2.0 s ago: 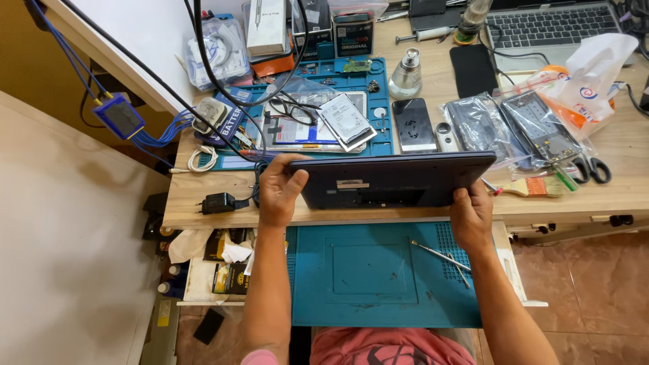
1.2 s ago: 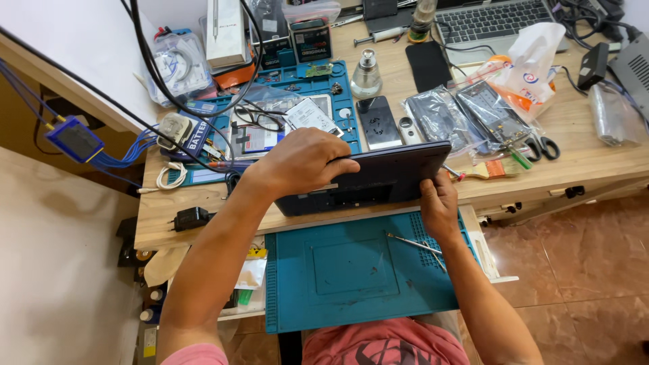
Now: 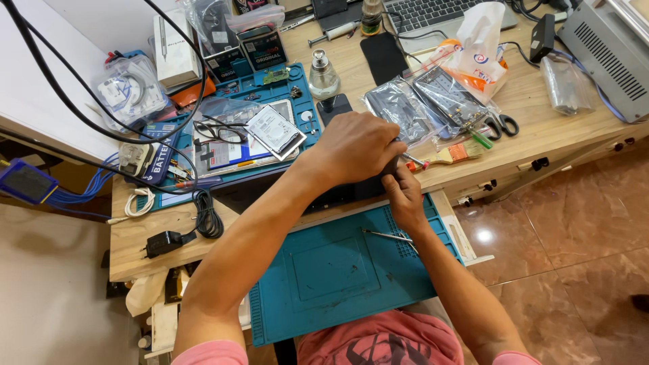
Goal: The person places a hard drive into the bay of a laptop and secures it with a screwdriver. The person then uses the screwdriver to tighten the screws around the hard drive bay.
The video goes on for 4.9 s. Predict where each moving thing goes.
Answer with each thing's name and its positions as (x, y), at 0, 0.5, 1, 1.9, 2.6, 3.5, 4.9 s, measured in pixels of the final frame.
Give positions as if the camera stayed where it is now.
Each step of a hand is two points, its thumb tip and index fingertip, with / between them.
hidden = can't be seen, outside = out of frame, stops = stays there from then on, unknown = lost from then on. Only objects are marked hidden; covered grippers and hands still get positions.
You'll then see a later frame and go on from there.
dark gray laptop: (319, 193) (321, 198) (300, 191) (311, 186) (316, 185) (304, 167) (326, 208)
left hand: (404, 149)/(381, 149) (402, 150)/(381, 154) (390, 160)/(372, 154) (237, 197)/(251, 193) (233, 226)/(258, 210) (305, 211)/(316, 213) (241, 224)/(254, 233)
right hand: (389, 174)/(377, 169) (390, 165)/(380, 163) (383, 182)/(381, 181) (371, 169)/(372, 162) (383, 178)/(378, 164) (360, 179)/(364, 147) (407, 208)/(391, 188)

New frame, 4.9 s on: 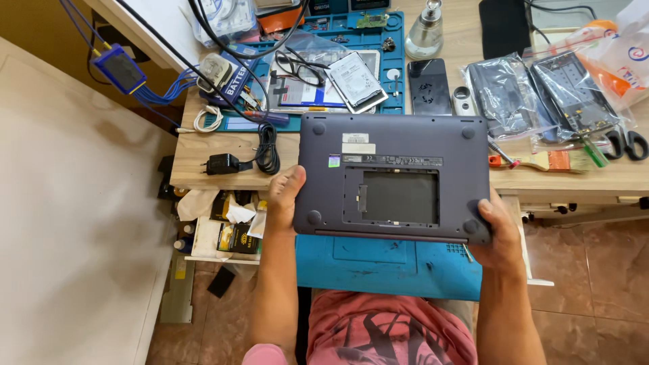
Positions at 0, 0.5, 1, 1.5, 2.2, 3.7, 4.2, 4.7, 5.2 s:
dark gray laptop: (393, 176) (398, 193) (405, 198) (402, 191) (403, 174) (373, 166) (399, 186) (393, 189) (392, 195)
left hand: (304, 167)/(313, 179) (311, 155)/(322, 176) (340, 189)/(329, 171) (301, 168)/(317, 152) (299, 153)/(317, 166) (320, 175)/(306, 155) (336, 194)/(316, 169) (306, 160)/(311, 154) (333, 221)/(332, 197)
right hand: (483, 202)/(469, 175) (482, 181)/(477, 194) (492, 190)/(495, 215) (491, 187)/(476, 188) (484, 160)/(472, 148) (447, 169)/(438, 162) (468, 188)/(470, 196) (471, 180)/(461, 184) (454, 194)/(447, 186)

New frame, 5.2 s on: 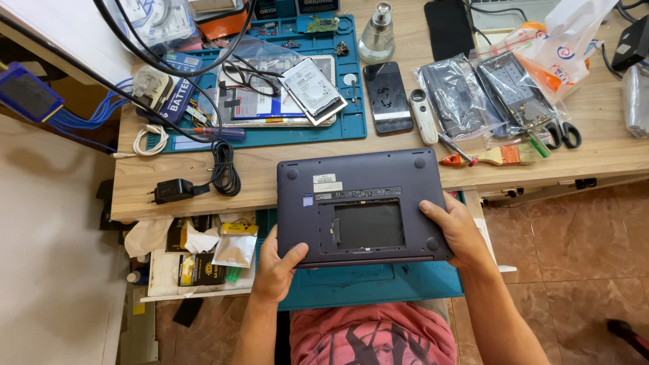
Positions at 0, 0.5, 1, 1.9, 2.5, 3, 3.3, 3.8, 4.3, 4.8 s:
dark gray laptop: (362, 208) (355, 200) (352, 189) stops
2.5-inch hard drive: (311, 87) (311, 87) (311, 87) (311, 87) (311, 87) (307, 84) (306, 83) (320, 73) (392, 155) (374, 204)
left hand: (305, 244)/(301, 217) (301, 232)/(294, 208) (295, 222)/(293, 205) (339, 243)/(320, 200) (341, 242)/(320, 199) (344, 243)/(319, 199) (341, 243)/(317, 199) stops
right hand: (423, 203)/(415, 194) (419, 199)/(439, 173) (408, 242)/(427, 179) (486, 166)/(498, 147) (446, 130)/(452, 114) (306, 108)/(320, 82) (312, 104)/(319, 86) (325, 84)/(325, 67) (404, 180)/(394, 135) (387, 221)/(374, 200)

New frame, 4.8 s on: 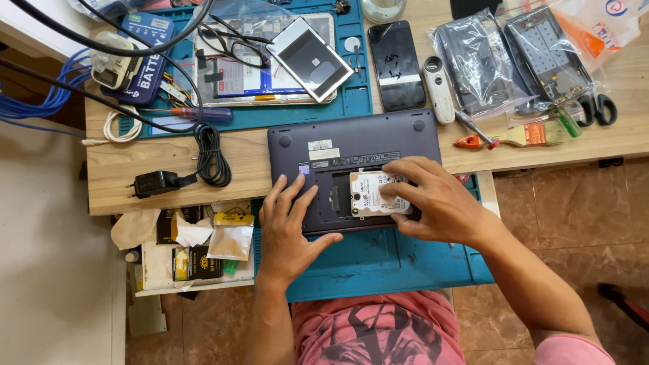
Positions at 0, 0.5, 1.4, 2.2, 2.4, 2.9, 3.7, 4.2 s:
2.5-inch hard drive: (380, 193) (371, 193) (431, 179) (385, 258) (388, 266) (413, 252) (372, 197) (370, 195)
left hand: (342, 234)/(317, 189) (341, 234)/(315, 188) (341, 231)/(315, 189) (363, 261)/(367, 250) (362, 261)/(375, 257) (365, 258)/(363, 258) (334, 229)/(341, 231) (335, 230)/(342, 223)
right hand: (396, 212)/(382, 190) (386, 210)/(371, 193) (465, 199)/(429, 120) (400, 278)/(393, 236) (413, 283)/(395, 253) (440, 272)/(428, 239) (389, 212)/(381, 193) (379, 215)/(368, 194)

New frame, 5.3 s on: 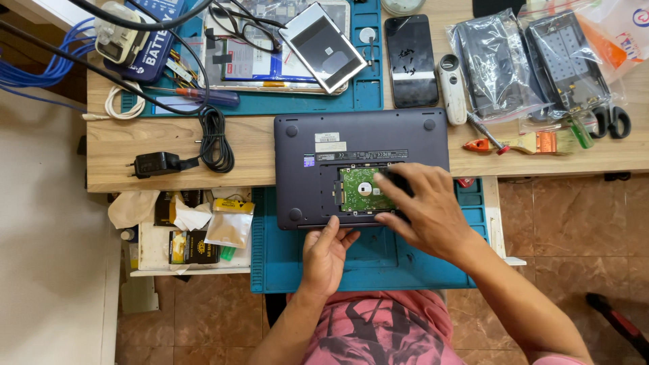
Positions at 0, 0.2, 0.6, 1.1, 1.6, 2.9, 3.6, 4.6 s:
left hand: (335, 219)/(342, 213) (338, 217)/(337, 205) (345, 212)/(343, 202) (347, 211)/(345, 199) (347, 215)/(348, 205) (302, 206)/(306, 193) (302, 134)/(291, 122) (306, 139)/(295, 124)
right hand: (376, 212)/(374, 179) (425, 213)/(419, 186) (408, 239)/(401, 202) (414, 238)/(403, 201) (409, 249)/(399, 205) (469, 223)/(461, 203) (486, 230)/(480, 226) (577, 136)/(591, 119)

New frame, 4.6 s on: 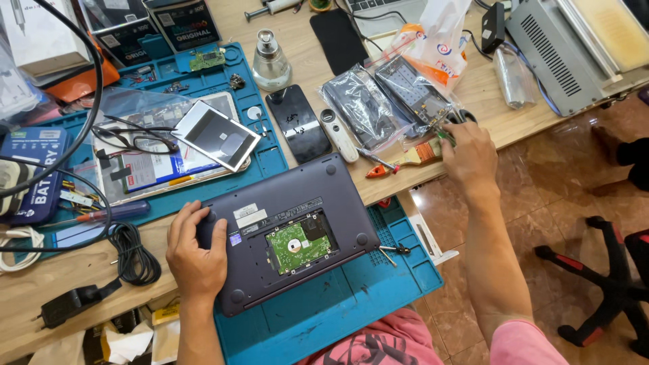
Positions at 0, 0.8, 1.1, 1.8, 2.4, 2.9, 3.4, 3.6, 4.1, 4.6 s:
long green-handled screwdriver: (445, 136) (439, 132) (438, 138) (441, 145) (475, 168) (493, 175) (477, 182) (467, 197) (459, 202) (461, 203)
left hand: (223, 221)/(208, 212) (223, 219)/(209, 207) (257, 208)/(243, 193) (399, 123)/(402, 123) (393, 99)/(403, 103) (398, 132)/(408, 120) (259, 139)/(256, 131) (282, 139)/(281, 137) (296, 134)/(291, 131) (289, 113)/(289, 115)
right hand: (442, 141)/(445, 126) (443, 128)/(436, 130) (449, 140)/(437, 135) (455, 154)/(447, 147) (507, 194)/(498, 182) (517, 218)/(522, 209) (517, 226)/(525, 211) (509, 228)/(508, 209) (505, 223)/(501, 205) (506, 223)/(502, 206)

